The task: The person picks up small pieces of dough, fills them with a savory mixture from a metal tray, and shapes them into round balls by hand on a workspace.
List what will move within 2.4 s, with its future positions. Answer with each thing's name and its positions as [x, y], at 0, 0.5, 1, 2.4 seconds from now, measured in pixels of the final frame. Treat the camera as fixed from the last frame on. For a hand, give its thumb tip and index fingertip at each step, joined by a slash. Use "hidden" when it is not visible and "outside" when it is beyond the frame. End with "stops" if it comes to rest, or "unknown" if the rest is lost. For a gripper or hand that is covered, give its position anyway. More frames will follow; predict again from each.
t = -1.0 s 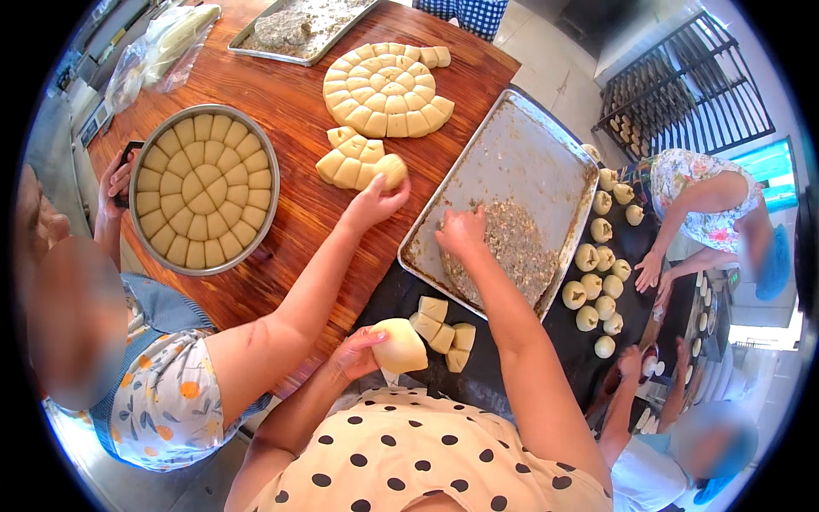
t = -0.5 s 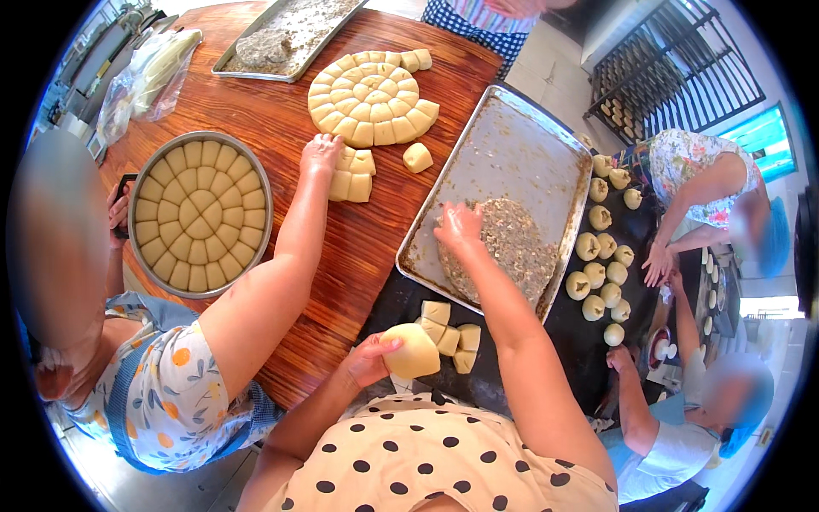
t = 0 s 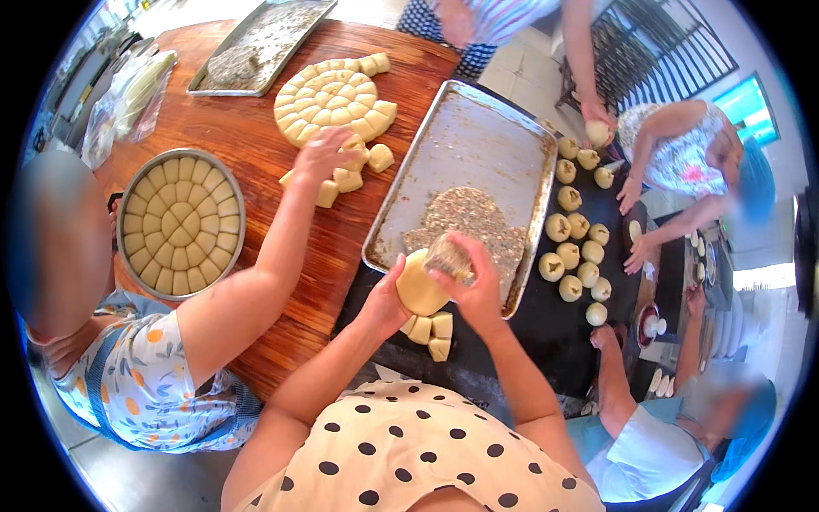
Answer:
flattened dough piece: [421, 284] [501, 293] [521, 311] hidden
lump of savory filling: [449, 259] [496, 288] [521, 313] hidden
left hand: [402, 260]/[426, 258] [493, 274]/[499, 267] [526, 298]/[525, 287] [520, 268]/[531, 276]
right hand: [434, 270]/[451, 236] [543, 292]/[527, 269] [552, 299]/[534, 282] [545, 308]/[544, 286]

